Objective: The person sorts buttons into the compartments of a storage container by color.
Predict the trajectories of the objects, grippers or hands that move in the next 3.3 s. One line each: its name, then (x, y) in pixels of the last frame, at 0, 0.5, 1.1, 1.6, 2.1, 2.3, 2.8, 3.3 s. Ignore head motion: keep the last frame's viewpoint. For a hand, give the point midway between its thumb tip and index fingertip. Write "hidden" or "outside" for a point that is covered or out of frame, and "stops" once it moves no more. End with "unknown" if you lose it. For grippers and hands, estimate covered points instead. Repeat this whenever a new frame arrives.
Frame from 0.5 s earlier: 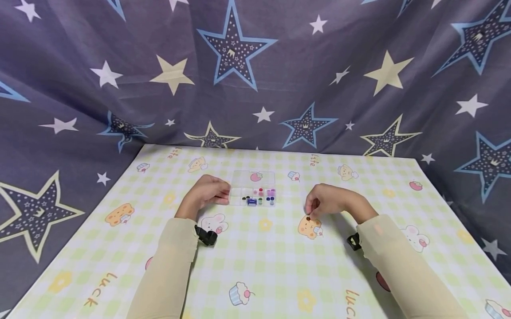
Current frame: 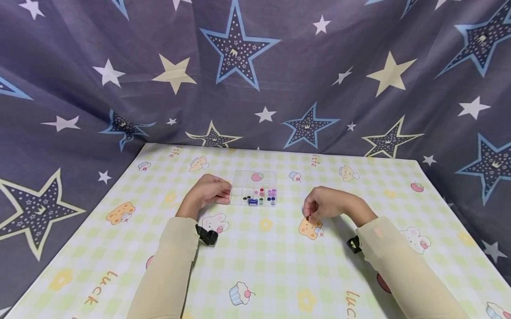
small dark brown button: (307, 218) (307, 218) (304, 211) (291, 199) (277, 192) (270, 191) (257, 191) hidden
right hand: (303, 219) (304, 219) (299, 211) (287, 199) (274, 191) (268, 190) (255, 190) unknown

